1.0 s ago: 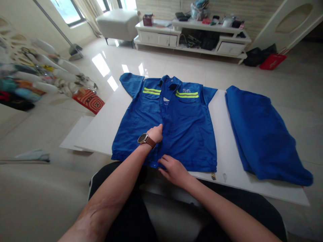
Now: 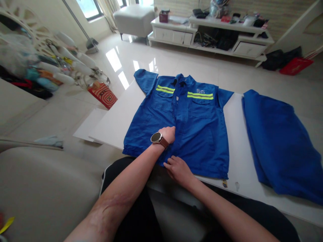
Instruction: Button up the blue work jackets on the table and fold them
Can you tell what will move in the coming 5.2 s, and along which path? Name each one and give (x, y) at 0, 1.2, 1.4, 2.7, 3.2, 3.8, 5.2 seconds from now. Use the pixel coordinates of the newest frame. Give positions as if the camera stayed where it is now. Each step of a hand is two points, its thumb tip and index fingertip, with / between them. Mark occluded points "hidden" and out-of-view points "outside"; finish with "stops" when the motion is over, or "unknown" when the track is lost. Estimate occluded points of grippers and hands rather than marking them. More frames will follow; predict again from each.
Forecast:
blue work jacket with reflective stripes: (180, 122) (180, 122) (180, 121) (183, 132) (185, 137) (184, 143) (187, 153)
right hand: (167, 169)/(165, 167) (166, 174)/(163, 170) (168, 172)/(166, 169) (198, 154)/(197, 148) (198, 155)/(197, 147) (196, 154)/(195, 147) (193, 158)/(192, 159)

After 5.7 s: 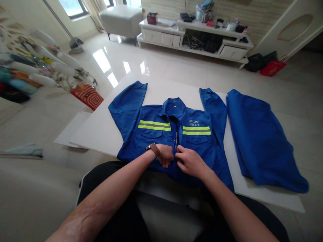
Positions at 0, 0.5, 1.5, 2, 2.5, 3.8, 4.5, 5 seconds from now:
left hand: (173, 161)/(170, 164) (173, 166)/(175, 168) (168, 164)/(173, 136) (167, 163)/(172, 143) (171, 168)/(174, 140) (171, 159)/(175, 149) (171, 144)/(175, 136) (172, 143)/(175, 135)
right hand: (179, 160)/(179, 162) (180, 161)/(180, 162) (182, 159)/(181, 160) (170, 176)/(166, 172) (172, 178)/(168, 177) (173, 167)/(173, 168) (178, 146)/(173, 137) (184, 137)/(184, 133)

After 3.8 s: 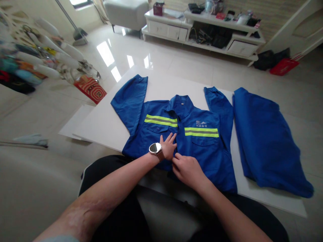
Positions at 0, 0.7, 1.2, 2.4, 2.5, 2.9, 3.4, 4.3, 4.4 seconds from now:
blue work jacket with reflective stripes: (178, 149) (177, 155) (179, 156) (179, 156) (180, 156) (179, 156) (175, 156) (178, 156) (178, 156)
left hand: (173, 156)/(177, 146) (174, 141)/(178, 133) (174, 141)/(178, 132) (174, 133)/(176, 129) (178, 134)/(179, 134) (184, 131)/(183, 131) (176, 128)/(177, 127) (177, 127)/(174, 125) (177, 127)/(173, 124)
right hand: (175, 164)/(175, 165) (181, 143)/(176, 134) (187, 134)/(188, 130) (190, 135)/(191, 126) (189, 135)/(192, 124) (181, 142)/(177, 136) (187, 142)/(184, 141) (194, 146)/(190, 146) (194, 146)/(191, 146)

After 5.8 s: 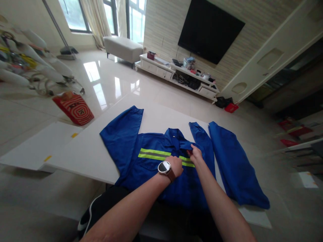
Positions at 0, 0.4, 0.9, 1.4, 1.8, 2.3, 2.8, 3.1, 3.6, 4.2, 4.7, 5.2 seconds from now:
left hand: (183, 168)/(179, 165) (185, 168)/(181, 164) (181, 161)/(177, 159) (180, 159)/(176, 158) (181, 161)/(177, 159) stops
right hand: (187, 142)/(188, 146) (186, 149)/(188, 148) (185, 132)/(185, 135) (183, 137)/(183, 136) (178, 131)/(179, 132) (179, 130)/(180, 131) (174, 133)/(175, 133) (173, 133)/(174, 132) (169, 131)/(169, 132) (171, 129)/(169, 129) (174, 129)/(172, 126) (173, 134)/(170, 133)

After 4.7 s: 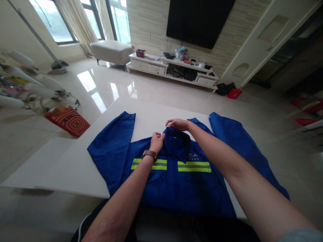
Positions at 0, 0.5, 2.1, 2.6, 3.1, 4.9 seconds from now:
blue work jacket with reflective stripes: (172, 184) (172, 184) (159, 158) (158, 156) (156, 155) (160, 156)
left hand: (164, 134)/(162, 135) (161, 138)/(159, 138) (158, 168)/(153, 150) (156, 166)/(151, 147) (155, 166)/(150, 146) (158, 145)/(153, 136)
right hand: (168, 128)/(166, 126) (169, 133)/(166, 132) (189, 132)/(193, 129) (213, 123)/(210, 125) (214, 127)/(219, 127) (275, 101)/(279, 99)

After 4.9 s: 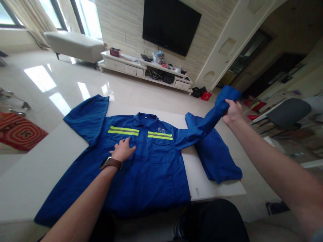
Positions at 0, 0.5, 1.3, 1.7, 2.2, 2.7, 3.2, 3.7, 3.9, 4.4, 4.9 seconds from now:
blue work jacket with reflective stripes: (140, 158) (139, 158) (139, 157) (143, 156) (148, 151) (147, 151) (146, 151) (145, 150) (147, 148) (148, 152) (149, 144)
right hand: (225, 102)/(226, 100) (177, 143)/(176, 137) (168, 166)/(163, 157) (172, 166)/(167, 158) (173, 160)/(168, 153) (173, 161)/(168, 153) (173, 161)/(168, 153) (173, 161)/(168, 152) (173, 161)/(168, 153) (173, 161)/(169, 155) (172, 152)/(169, 147)

